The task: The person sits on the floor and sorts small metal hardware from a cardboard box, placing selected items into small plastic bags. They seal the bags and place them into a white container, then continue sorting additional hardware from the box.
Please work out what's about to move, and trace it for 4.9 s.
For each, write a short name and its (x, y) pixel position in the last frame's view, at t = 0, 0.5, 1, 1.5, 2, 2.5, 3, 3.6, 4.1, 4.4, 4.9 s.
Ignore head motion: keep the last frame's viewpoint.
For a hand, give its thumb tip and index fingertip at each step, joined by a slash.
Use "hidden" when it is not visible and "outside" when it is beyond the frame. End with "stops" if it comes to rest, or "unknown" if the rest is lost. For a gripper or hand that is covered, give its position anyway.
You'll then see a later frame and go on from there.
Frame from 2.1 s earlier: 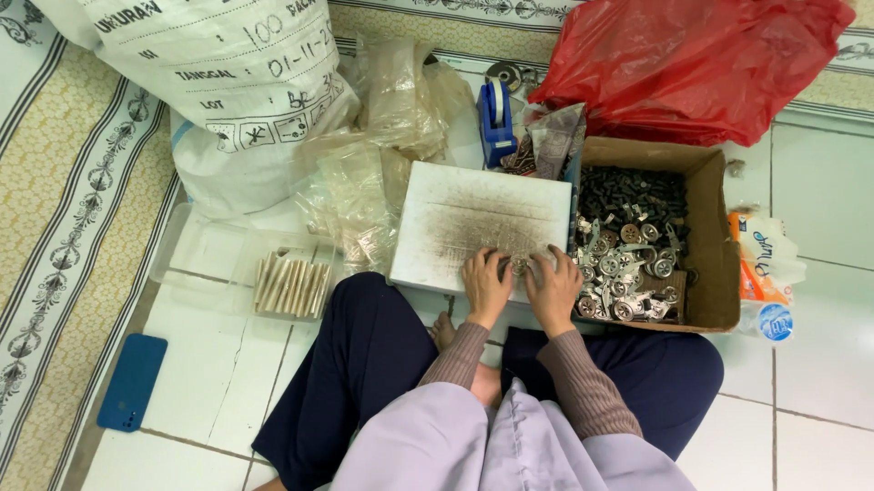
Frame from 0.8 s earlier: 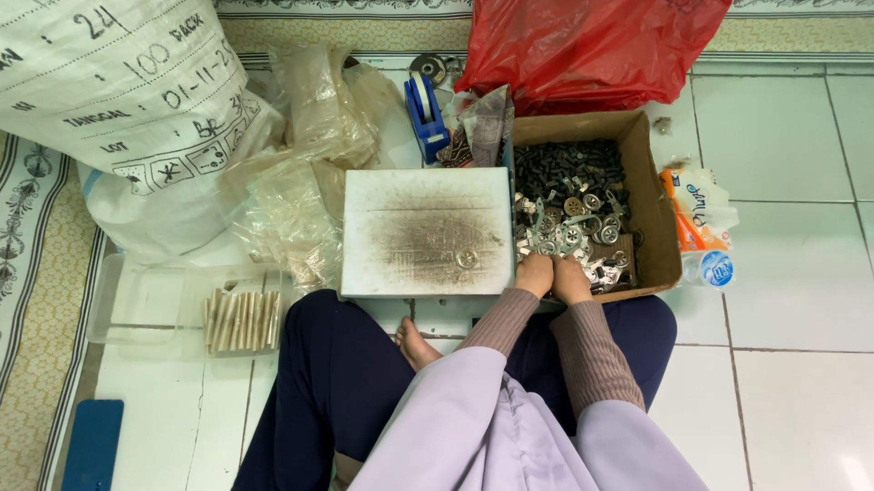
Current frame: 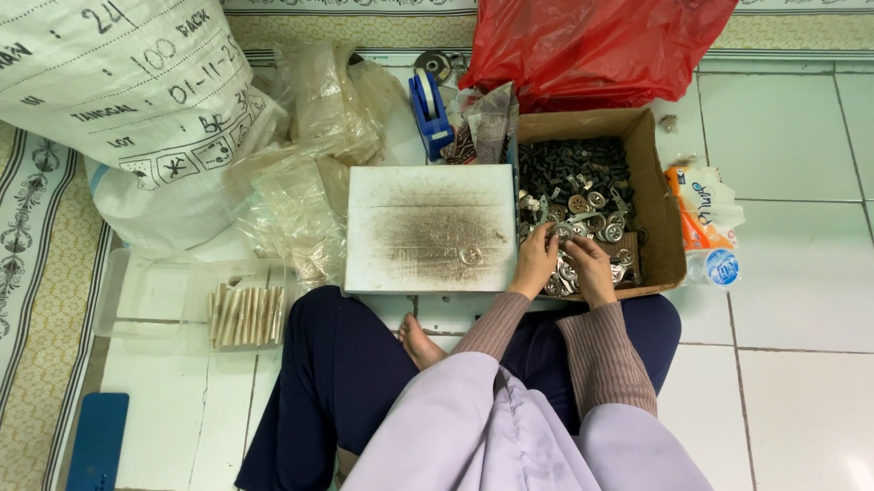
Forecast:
round silver metal fitting: (563, 235) (565, 237) (565, 242) (569, 242) (564, 242) (500, 248) (473, 254) stops
left hand: (556, 235)/(554, 226) (558, 237)/(556, 225) (568, 254)/(563, 228) (576, 255)/(566, 233) (568, 252)/(562, 232) (474, 258)/(469, 247) (464, 262)/(457, 250) (544, 241)/(549, 209) (539, 265)/(538, 255) (537, 262)/(543, 261) (550, 234)/(547, 225)
right hand: (564, 241)/(568, 234) (570, 240)/(573, 238) (575, 239)/(574, 239) (580, 240)/(576, 235) (567, 241)/(568, 232) (503, 246)/(504, 235) (479, 254)/(480, 247) (564, 229)/(567, 222) (537, 269)/(545, 250) (545, 262)/(549, 251) (563, 235)/(564, 228)

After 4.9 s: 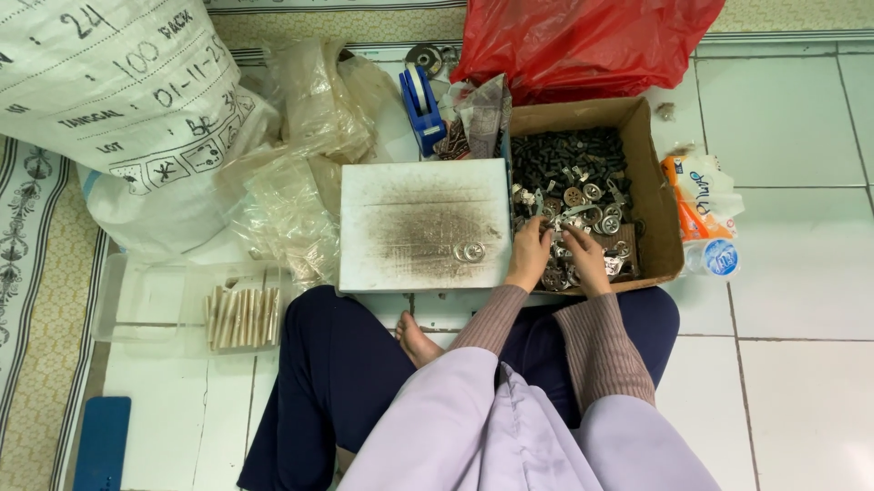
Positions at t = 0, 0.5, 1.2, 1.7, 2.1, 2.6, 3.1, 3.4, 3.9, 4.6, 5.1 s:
round silver metal fitting: hidden hidden hidden hidden (573, 239) (561, 236) (494, 246) (485, 251) stops
left hand: (549, 230)/(547, 221) (536, 266)/(534, 264) (542, 266)/(544, 260) (563, 227)/(552, 224) (561, 237)/(546, 225) (558, 235)/(560, 230) (482, 245)/(483, 242) (469, 260)/(467, 247) (469, 256)/(462, 242) (538, 263)/(539, 248) (534, 260)/(535, 255)
right hand: (563, 231)/(564, 223) (545, 267)/(570, 239) (553, 250)/(559, 234) (591, 234)/(610, 222) (571, 235)/(578, 224) (560, 234)/(568, 226) (502, 249)/(501, 245) (485, 259)/(480, 257) (480, 268)/(480, 257) (541, 253)/(545, 246) (539, 252)/(544, 242)

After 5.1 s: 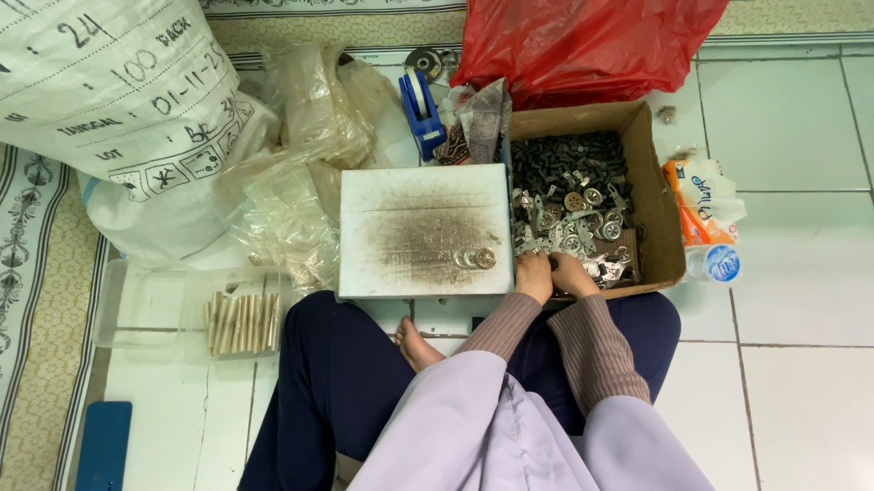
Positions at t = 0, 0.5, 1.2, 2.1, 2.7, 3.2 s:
round silver metal fitting: hidden (562, 242) (560, 240) (488, 255) stops
left hand: (538, 267)/(539, 261) (551, 257)/(549, 233) (552, 242)/(550, 230) (483, 285)/(481, 258) (479, 278)/(456, 247) (565, 245)/(571, 221)
right hand: (543, 259)/(548, 249) (559, 246)/(564, 232) (567, 242)/(566, 239) (494, 278)/(488, 265) (514, 266)/(507, 252) (569, 242)/(568, 235)

